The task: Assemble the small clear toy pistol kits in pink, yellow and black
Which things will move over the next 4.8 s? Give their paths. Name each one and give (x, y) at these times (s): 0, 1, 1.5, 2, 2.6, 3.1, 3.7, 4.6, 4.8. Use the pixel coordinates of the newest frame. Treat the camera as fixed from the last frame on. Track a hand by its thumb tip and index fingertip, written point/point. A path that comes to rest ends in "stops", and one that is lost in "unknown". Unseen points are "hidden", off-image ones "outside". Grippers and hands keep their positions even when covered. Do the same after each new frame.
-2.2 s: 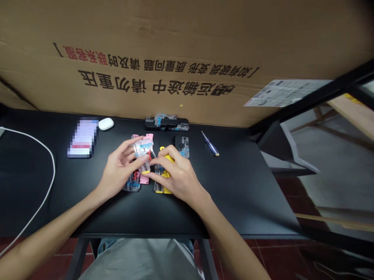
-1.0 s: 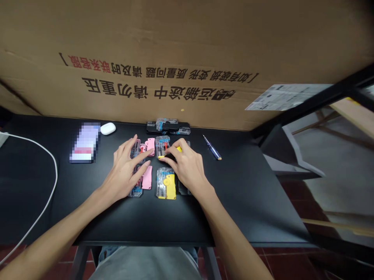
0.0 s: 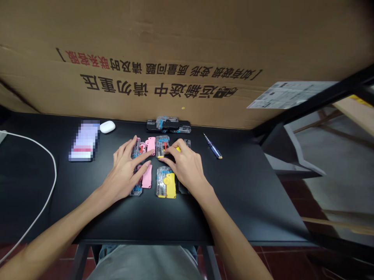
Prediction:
yellow pistol grip piece: (178, 149) (179, 150) (180, 149) (192, 144) (179, 145) (179, 149) (175, 152) stops
left hand: (146, 162)/(153, 152) (146, 162)/(153, 152) (146, 163)/(153, 152) (147, 163)/(154, 152) (149, 166)/(157, 155) (148, 164)/(155, 153) (148, 164)/(155, 153) (150, 166)/(156, 155) (153, 170)/(159, 158)
right hand: (160, 155)/(166, 153) (164, 155)/(165, 156) (167, 154)/(165, 155) (188, 146)/(184, 129) (169, 147)/(176, 135) (170, 152)/(176, 143) (165, 157)/(174, 142) (166, 161)/(173, 145) (165, 162)/(172, 145)

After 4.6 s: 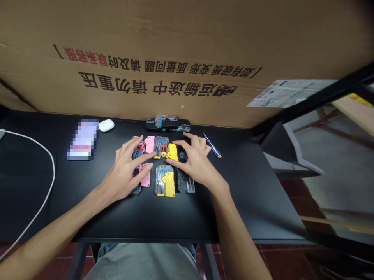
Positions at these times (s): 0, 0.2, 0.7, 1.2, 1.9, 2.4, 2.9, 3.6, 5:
clear toy pistol with yellow grip: (165, 181) (165, 181) (165, 181) (165, 181) (165, 184) (160, 171) (155, 159) (150, 163) (149, 159)
small yellow round cap: (165, 179) (165, 179) (165, 179) (165, 179) (165, 180) (159, 169) (161, 158) (155, 164) (153, 160)
left hand: (149, 164)/(155, 154) (152, 169)/(158, 157) (151, 169)/(160, 157) (154, 173)/(162, 160) (163, 193)/(174, 163) (158, 180)/(157, 149) (151, 179)/(149, 145) (152, 161)/(148, 146) (153, 162)/(147, 153)
right hand: (165, 160)/(172, 144) (164, 160)/(171, 144) (163, 160)/(172, 144) (170, 150)/(175, 140) (178, 143)/(175, 139) (161, 160)/(157, 145) (165, 154)/(162, 144) (161, 158)/(155, 152) (183, 147)/(187, 136)

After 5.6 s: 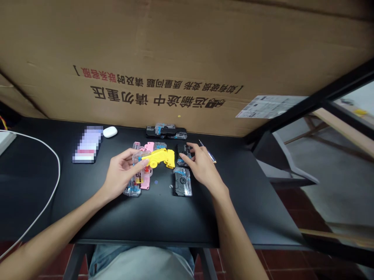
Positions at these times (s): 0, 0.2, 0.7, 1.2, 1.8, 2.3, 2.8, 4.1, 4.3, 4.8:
left hand: (153, 162)/(147, 156) (152, 162)/(146, 154) (153, 160)/(147, 156) (154, 164)/(146, 159) (154, 162)/(149, 161) (154, 162)/(140, 163) (153, 163)/(140, 166) (153, 161)/(141, 162) stops
right hand: (181, 152)/(185, 144) (181, 152)/(185, 144) (180, 153)/(185, 144) (156, 168)/(155, 160) (155, 168)/(150, 165) (153, 167)/(151, 158) (151, 172)/(147, 161) (154, 164)/(149, 161) (154, 164)/(152, 163) (155, 164)/(153, 164)

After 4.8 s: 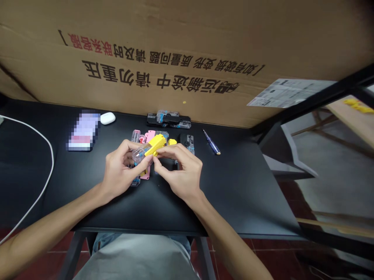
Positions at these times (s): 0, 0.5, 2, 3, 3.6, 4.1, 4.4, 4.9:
clear toy pistol with yellow grip: (148, 151) (149, 151) (149, 151) (151, 150) (149, 152) (143, 153) stops
left hand: (152, 159)/(143, 153) (151, 158)/(145, 153) (152, 157)/(146, 154) (154, 155)/(147, 151) (158, 151)/(143, 151) (153, 146)/(140, 149) (152, 149)/(138, 152) (153, 149)/(142, 150)
right hand: (157, 155)/(154, 154) (155, 156)/(155, 153) (153, 157)/(156, 153) (154, 155)/(159, 152) (155, 155)/(150, 153) (157, 157)/(145, 151) (155, 160)/(147, 145) (156, 154)/(149, 147)

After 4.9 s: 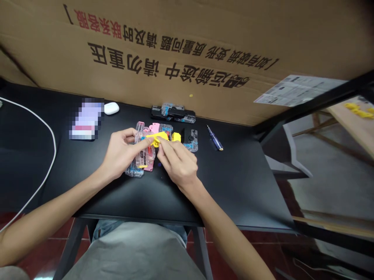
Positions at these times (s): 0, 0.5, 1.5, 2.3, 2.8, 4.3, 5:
clear toy pistol with yellow grip: (148, 145) (150, 141) (129, 168) (135, 170) (137, 170) (153, 164) (154, 165)
small yellow round cap: (156, 143) (173, 143) (166, 161) (167, 158) hidden hidden hidden
left hand: (160, 140)/(148, 141) (156, 135)/(149, 133) (128, 160)/(123, 157) (134, 166)/(128, 163) (137, 165)/(132, 164) (149, 163)/(145, 149) (149, 165)/(144, 152)
right hand: (162, 146)/(156, 138) (176, 146)/(172, 149) (171, 160)/(169, 165) (172, 160)/(169, 163) unknown

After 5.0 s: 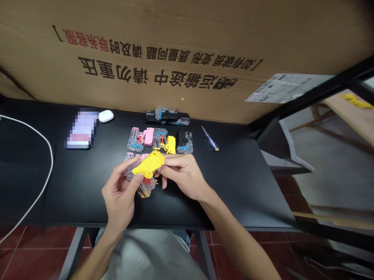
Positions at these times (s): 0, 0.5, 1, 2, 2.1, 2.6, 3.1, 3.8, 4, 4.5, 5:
clear toy pistol with yellow grip: (146, 170) (146, 171) (140, 170) (139, 170) (138, 170) (137, 170) (143, 176) (150, 182) stops
small yellow round cap: hidden hidden (164, 157) (163, 171) (162, 170) (162, 171) (162, 172) hidden hidden hidden hidden
left hand: (142, 171)/(136, 158) (141, 171)/(135, 159) (136, 168)/(130, 157) (136, 169)/(130, 157) (136, 169)/(129, 157) (136, 168)/(130, 157) (142, 171)/(136, 159) (144, 169)/(146, 166) (143, 168)/(144, 165) stops
right hand: (151, 166)/(154, 179) (151, 164)/(150, 173) (166, 159)/(161, 157) (167, 181)/(162, 173) (168, 181)/(163, 173) (166, 180)/(162, 171) (169, 180)/(164, 167) (162, 181)/(151, 167) (160, 179)/(149, 163) (159, 177)/(151, 169) (159, 179)/(153, 172)

